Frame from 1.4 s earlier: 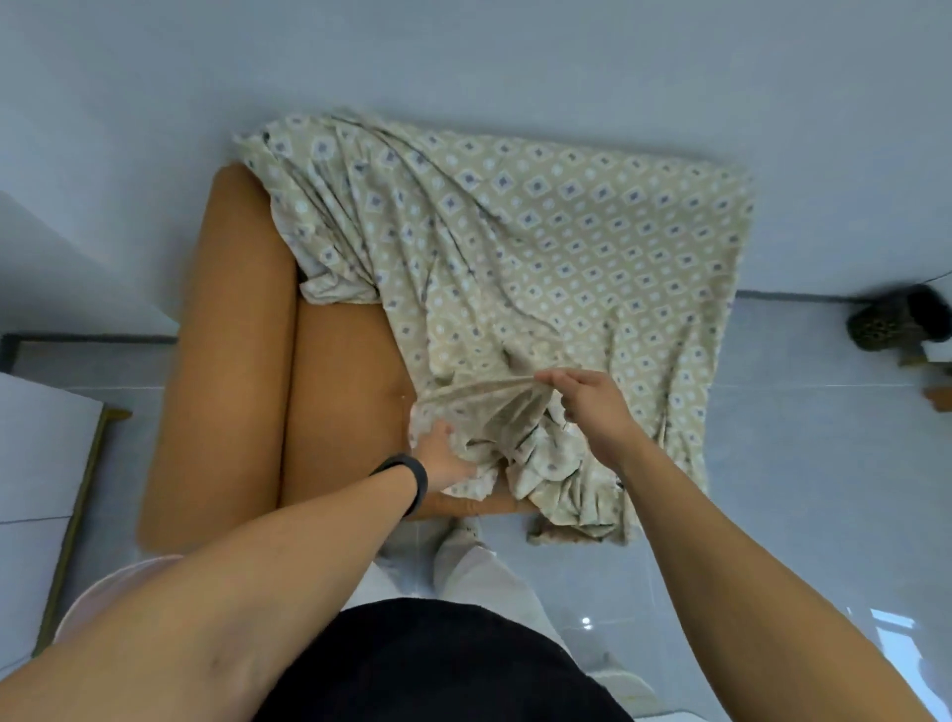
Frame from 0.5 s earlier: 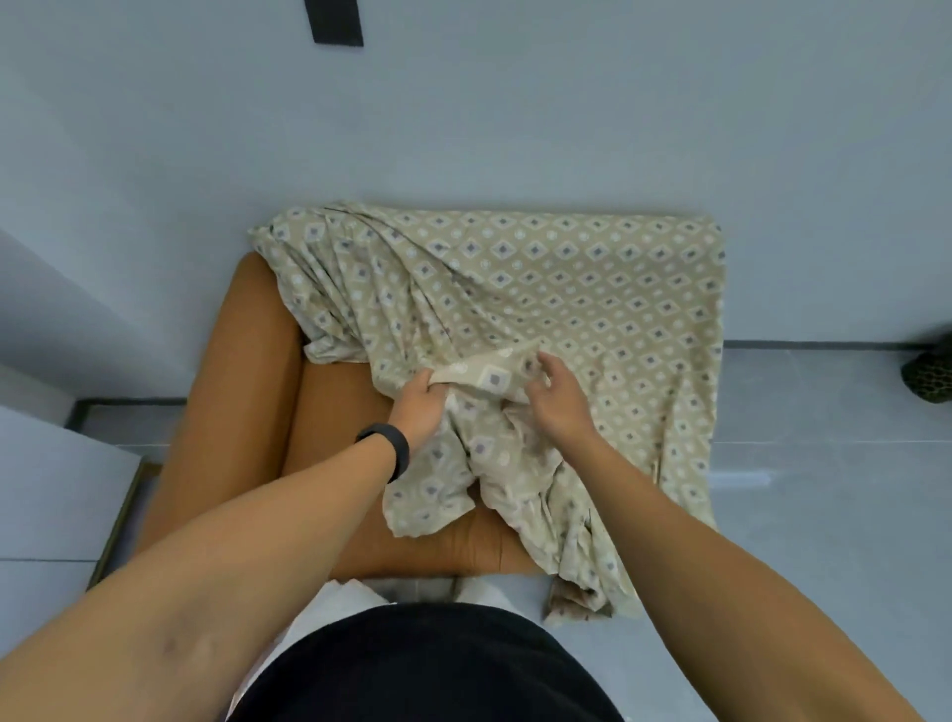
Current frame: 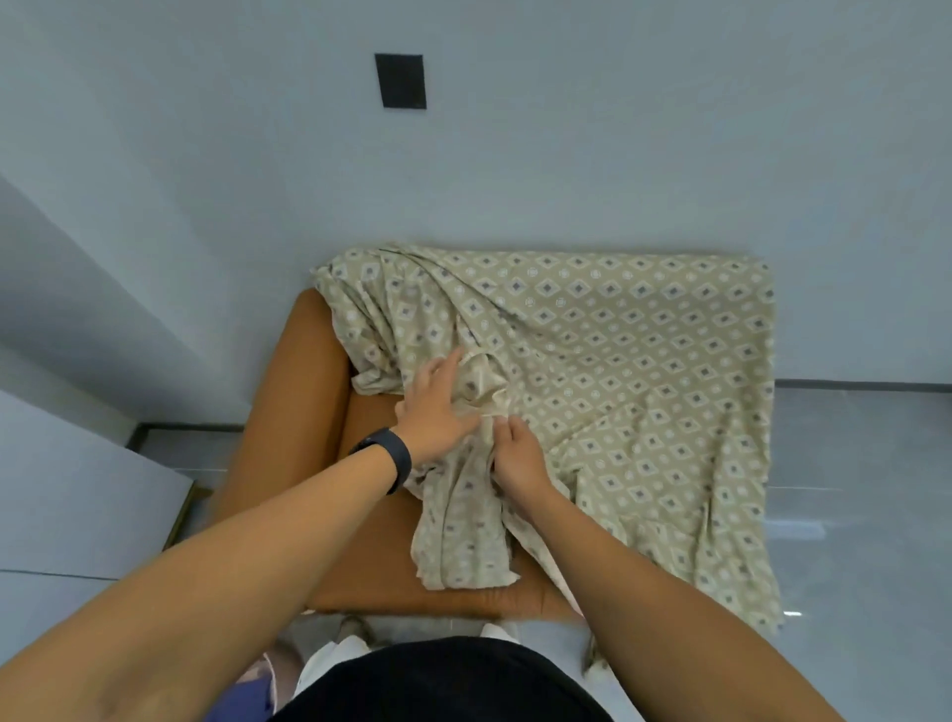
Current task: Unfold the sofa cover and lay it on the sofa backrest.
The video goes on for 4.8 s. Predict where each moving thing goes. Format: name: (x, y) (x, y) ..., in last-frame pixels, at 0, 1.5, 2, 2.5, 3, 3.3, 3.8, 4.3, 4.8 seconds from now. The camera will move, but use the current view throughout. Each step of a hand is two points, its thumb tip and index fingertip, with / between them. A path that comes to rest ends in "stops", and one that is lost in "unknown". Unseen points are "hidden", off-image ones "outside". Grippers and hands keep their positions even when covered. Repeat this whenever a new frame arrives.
beige diamond-patterned sofa cover: (573, 387) (459, 429) (440, 452) (339, 434) (355, 418) (388, 431) (386, 427) (406, 430) (409, 429)
left hand: (484, 414)/(460, 356) (299, 487)/(309, 485) (173, 366)/(185, 363) (75, 480)/(151, 458) (266, 491)/(266, 515) (287, 505)/(279, 526) (229, 539)/(230, 530) (279, 482)/(288, 481) (266, 510)/(291, 504)
right hand: (500, 418)/(492, 444) (321, 385)/(317, 403) (287, 449)/(296, 461) (205, 456)/(198, 481) (245, 495)/(259, 514) (259, 527)/(272, 537) (270, 507)/(273, 524) (247, 485)/(261, 488) (285, 471)/(306, 497)

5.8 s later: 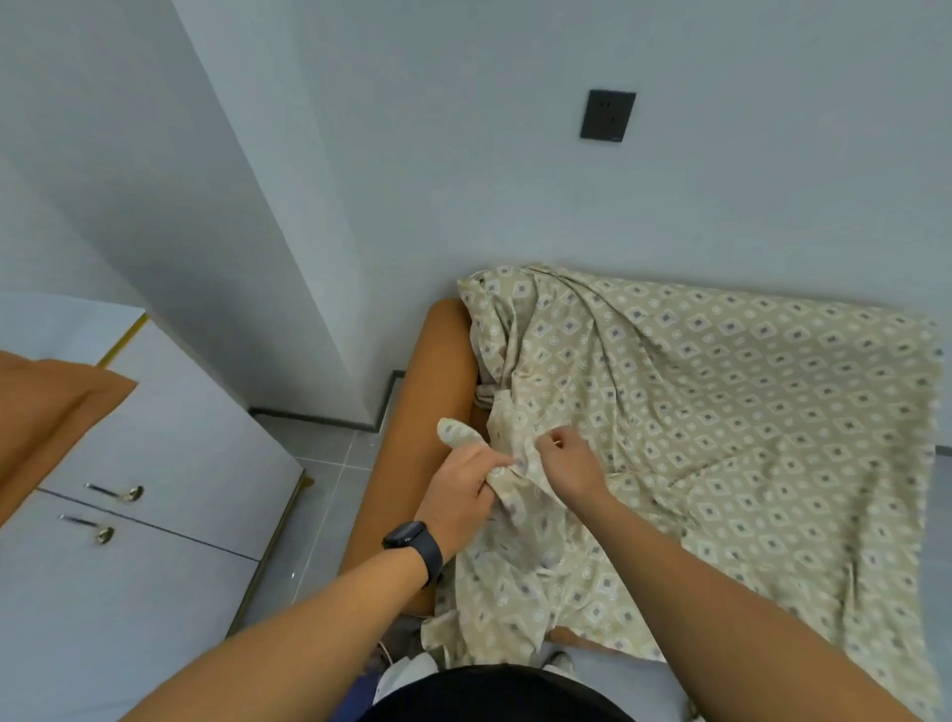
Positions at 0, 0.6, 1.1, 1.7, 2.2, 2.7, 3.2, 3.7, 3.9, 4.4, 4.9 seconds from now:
beige diamond-patterned sofa cover: (662, 462) (650, 461) (618, 461) (453, 353) (518, 428) (500, 439) (474, 439) (461, 443) (458, 445) (502, 451) (553, 459)
left hand: (483, 477)/(510, 460) (445, 429)/(465, 445) (458, 485)/(484, 479) (218, 437)/(222, 448) (324, 560)/(310, 553) (337, 592)/(343, 596) (344, 517)/(357, 535) (334, 524)/(335, 530) (307, 506)/(319, 508) (342, 520)/(339, 513) (369, 502)/(372, 494)
right hand: (536, 436)/(537, 456) (507, 479)/(525, 475) (470, 429)/(485, 460) (212, 349)/(221, 358) (369, 518)/(379, 507) (374, 562)/(373, 564) (382, 572)/(381, 574) (344, 541)/(346, 555) (312, 536)/(321, 553) (356, 466)/(354, 482) (372, 459)/(372, 482)

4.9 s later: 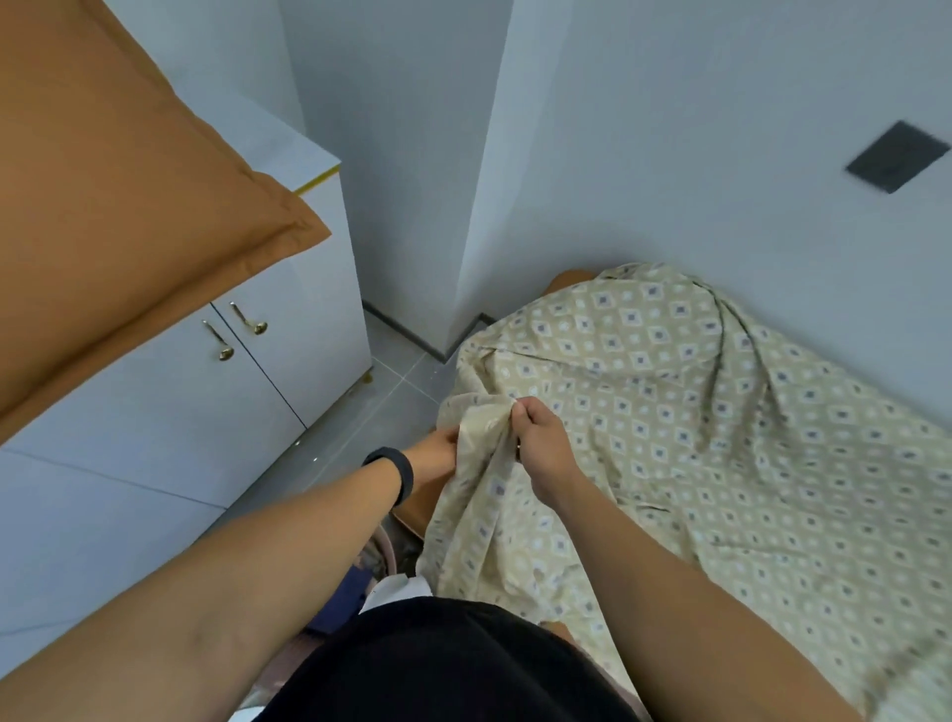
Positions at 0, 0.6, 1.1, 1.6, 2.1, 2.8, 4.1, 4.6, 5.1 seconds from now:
beige diamond-patterned sofa cover: (707, 499) (736, 505) (750, 513) (742, 507) (738, 506) (742, 502) (574, 405) (643, 453) (758, 484)
left hand: (489, 445)/(487, 436) (505, 402)/(510, 399) (532, 403)/(538, 385) (530, 409)/(534, 433) (521, 424)/(513, 409) (506, 430)/(504, 417) (238, 337)/(250, 346) (429, 441)/(422, 419) (551, 509)/(540, 488)
right hand: (515, 408)/(507, 430) (586, 419)/(576, 426) (530, 432)/(533, 450) (554, 426)/(536, 428) (580, 417)/(572, 427) (540, 420)/(532, 429) (325, 380)/(328, 366) (462, 399)/(456, 389) (586, 487)/(568, 490)

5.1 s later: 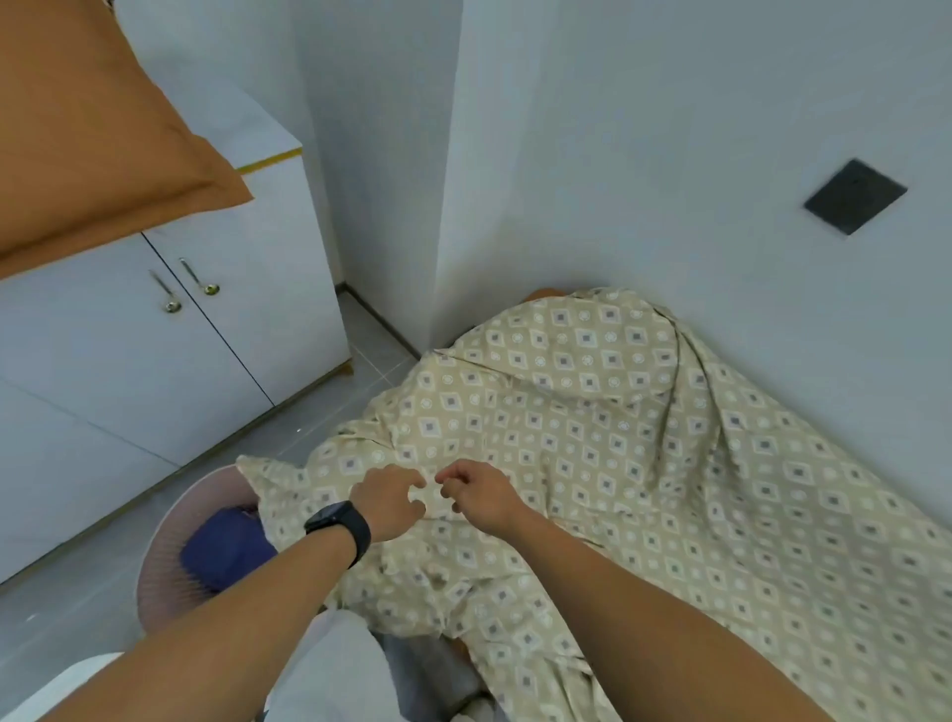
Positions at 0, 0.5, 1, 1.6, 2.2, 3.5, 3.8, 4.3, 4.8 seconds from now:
beige diamond-patterned sofa cover: (625, 521) (625, 521) (625, 521) (598, 379) (598, 372) (559, 402) (562, 401) (563, 403) (577, 421)
left hand: (421, 502)/(423, 482) (474, 461)/(478, 450) (482, 398)/(487, 388) (545, 353)/(541, 343) (551, 352)/(548, 345) (515, 372)/(472, 332) stops
right hand: (452, 482)/(437, 483) (517, 440)/(502, 442) (530, 350)/(521, 352) (572, 307)/(563, 293) (570, 263)/(568, 264) (545, 289)/(549, 300) (531, 298)/(534, 290) (545, 278)/(542, 279) (557, 297)/(558, 296)

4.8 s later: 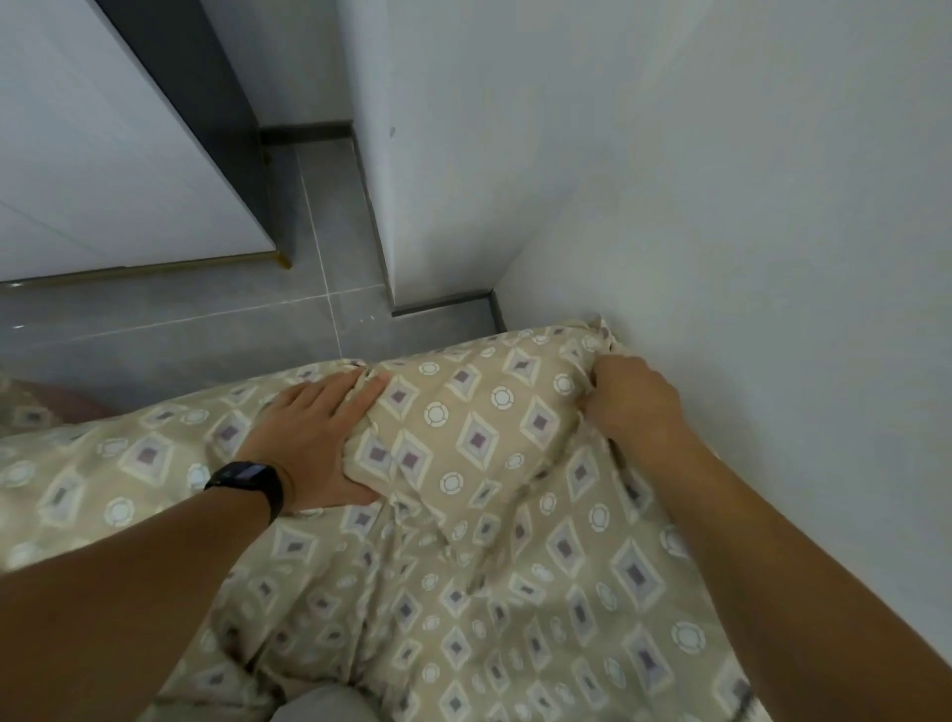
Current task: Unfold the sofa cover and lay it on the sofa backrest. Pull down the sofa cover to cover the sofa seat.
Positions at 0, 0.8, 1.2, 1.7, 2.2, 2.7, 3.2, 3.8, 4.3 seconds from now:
beige diamond-patterned sofa cover: (483, 610) (463, 627) (445, 643) outside outside outside outside outside outside
left hand: (385, 497)/(380, 369) (385, 491)/(384, 374) (373, 506)/(376, 392) outside outside outside outside outside outside
right hand: (594, 387)/(600, 381) (537, 362)/(553, 345) (409, 471)/(446, 420) outside outside outside outside outside outside

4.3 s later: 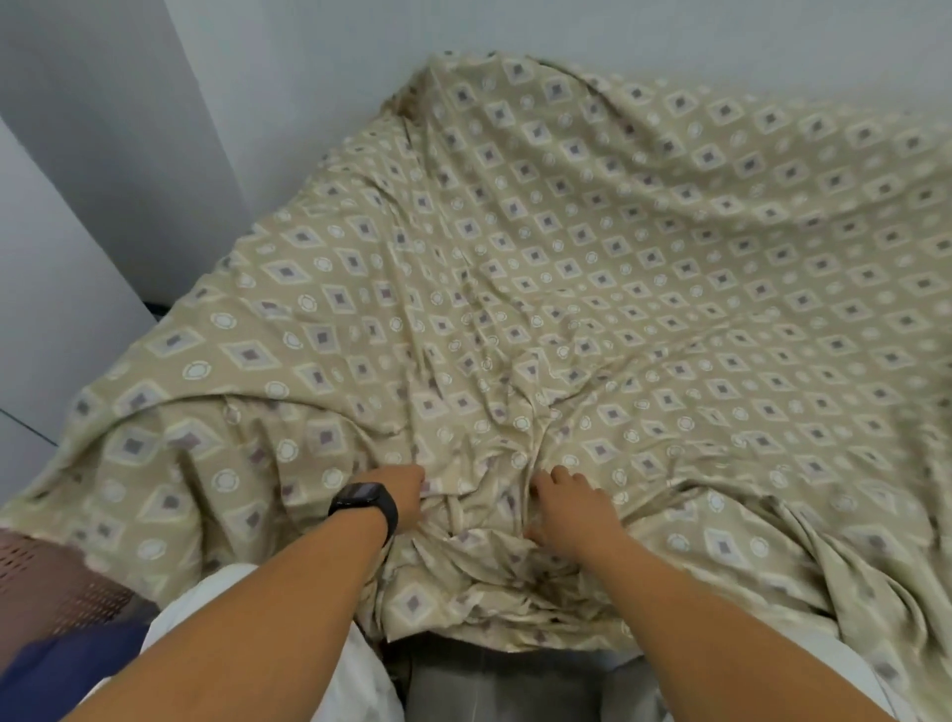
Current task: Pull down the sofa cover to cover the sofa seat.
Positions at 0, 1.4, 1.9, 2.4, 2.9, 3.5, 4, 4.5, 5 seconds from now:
beige diamond-patterned sofa cover: (573, 342) (572, 342) (578, 344) (584, 337) (613, 348) (613, 358) (643, 367) (703, 355) (694, 383)
left hand: (415, 508)/(412, 493) (371, 471)/(383, 463) (433, 505)/(436, 499) (631, 551)/(637, 526) (644, 550)/(651, 562) (675, 586)/(701, 545) (728, 609)/(774, 537) (922, 577)/(869, 464) outside/(863, 450)
right hand: (530, 524)/(537, 488) (554, 522)/(532, 485) (546, 542)/(530, 483) (725, 598)/(733, 545) (755, 609)/(752, 616) (897, 600)/(938, 653) outside outside outside

